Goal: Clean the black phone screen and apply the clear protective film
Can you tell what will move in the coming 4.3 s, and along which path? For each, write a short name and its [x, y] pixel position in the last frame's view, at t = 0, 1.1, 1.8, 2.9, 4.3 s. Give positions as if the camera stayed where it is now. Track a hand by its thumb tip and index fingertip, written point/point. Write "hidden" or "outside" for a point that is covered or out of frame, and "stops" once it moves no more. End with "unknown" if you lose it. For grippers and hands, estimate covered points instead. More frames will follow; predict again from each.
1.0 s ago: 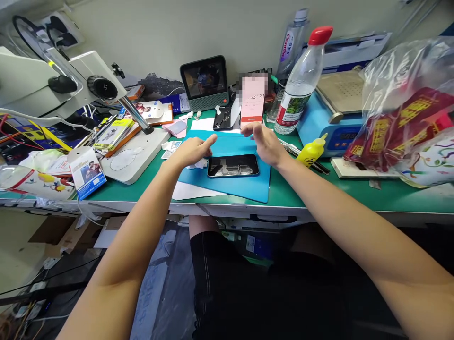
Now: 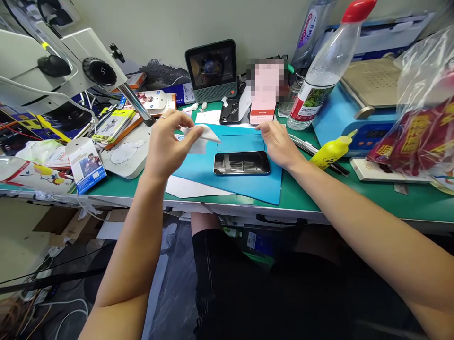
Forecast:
white cleaning wipe: [201, 138] [228, 165] [232, 168] [244, 160] [227, 176]
left hand: [203, 127]/[195, 132] [244, 184]/[242, 167] [278, 186]/[254, 156] [259, 171]/[238, 149] [234, 184]/[225, 166]
right hand: [263, 123]/[251, 131] [269, 123]/[251, 131] [269, 124]/[253, 133] [276, 123]/[253, 134] [275, 125]/[253, 131]

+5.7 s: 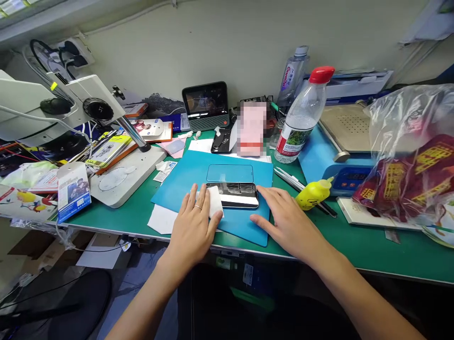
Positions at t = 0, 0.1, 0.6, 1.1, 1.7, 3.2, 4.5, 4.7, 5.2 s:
white cleaning wipe: [211, 202] [219, 198] [247, 198] [204, 194] [240, 191] [203, 197] [207, 193] [205, 202] [247, 194]
left hand: [219, 211]/[209, 189] [228, 206]/[217, 185] [261, 207]/[244, 184] [212, 198]/[204, 181] [270, 212]/[255, 184] [217, 213]/[208, 190] [221, 215]/[213, 187] [226, 231]/[214, 196] [293, 238]/[261, 190]
right hand: [251, 213]/[254, 186] [251, 213]/[253, 187] [257, 214]/[255, 188] [252, 215]/[254, 185] [260, 215]/[256, 184] [265, 209]/[255, 186] [264, 209]/[258, 184] [264, 209]/[259, 184] [268, 206]/[261, 180]

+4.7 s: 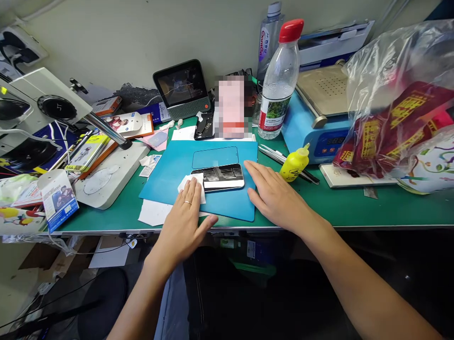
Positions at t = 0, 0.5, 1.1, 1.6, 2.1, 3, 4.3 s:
white cleaning wipe: [192, 188] [232, 175] [192, 188] [237, 176] [188, 189] [193, 176] [229, 179]
left hand: [216, 212]/[202, 182] [278, 209]/[247, 168] [221, 212]/[202, 180] [285, 211]/[250, 170] [212, 208]/[197, 183] [218, 192]/[208, 173] [278, 211]/[242, 174]
right hand: [250, 186]/[243, 162] [254, 183]/[246, 158] [250, 185]/[243, 160] [254, 180]/[245, 157] [246, 183]/[242, 160] [245, 187]/[240, 165] [247, 184]/[242, 174]

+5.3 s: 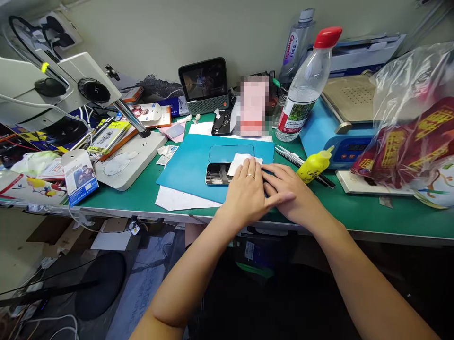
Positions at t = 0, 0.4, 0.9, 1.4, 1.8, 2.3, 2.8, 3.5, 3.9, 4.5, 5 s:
white cleaning wipe: [244, 166] [228, 176] [225, 166] [213, 176] [243, 167] [204, 174] [217, 173] [208, 169] [240, 173] [228, 178] [207, 176]
left hand: [287, 188]/[256, 161] [267, 207]/[241, 173] [268, 185]/[240, 161] [249, 202]/[226, 172] [285, 196]/[254, 164] [239, 190]/[218, 167] [246, 192]/[230, 170] [235, 182]/[222, 164] [283, 199]/[255, 170] [275, 205]/[243, 172] [239, 194]/[221, 171]

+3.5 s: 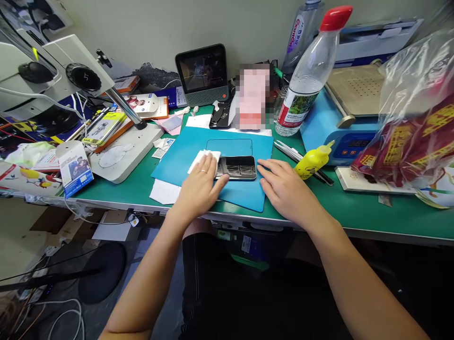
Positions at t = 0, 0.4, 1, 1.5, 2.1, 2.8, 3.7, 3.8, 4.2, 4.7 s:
white cleaning wipe: [204, 162] [236, 168] [224, 172] [203, 170] [227, 160] [245, 161] [222, 158] [205, 163] [234, 166] [200, 161]
left hand: [231, 177]/[219, 158] [279, 195]/[252, 165] [270, 200]/[239, 167] [234, 189]/[217, 165] [263, 180]/[240, 154] [285, 185]/[257, 156] [257, 181]/[233, 155] [240, 186]/[218, 159] [280, 212]/[251, 169] [227, 175]/[213, 155]

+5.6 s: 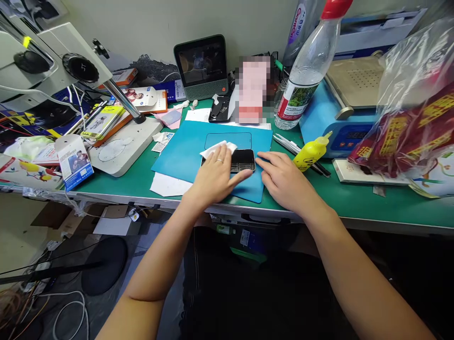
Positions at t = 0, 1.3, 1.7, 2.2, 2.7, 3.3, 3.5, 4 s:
white cleaning wipe: [218, 152] [210, 158] [208, 159] [208, 159] [242, 157] [191, 164] [188, 165] [188, 170]
left hand: [251, 172]/[231, 149] [235, 182]/[224, 158] [235, 178]/[219, 154] [230, 175]/[218, 153] [277, 184]/[259, 155] [202, 175]/[203, 164] [190, 152]/[196, 155] [189, 110]/[207, 121]
right hand: [262, 170]/[251, 160] [260, 172]/[253, 160] [258, 172]/[252, 159] [257, 172]/[252, 159] [259, 173]/[250, 162] [253, 159]/[249, 142] [244, 141]/[246, 141] [273, 114]/[251, 122]

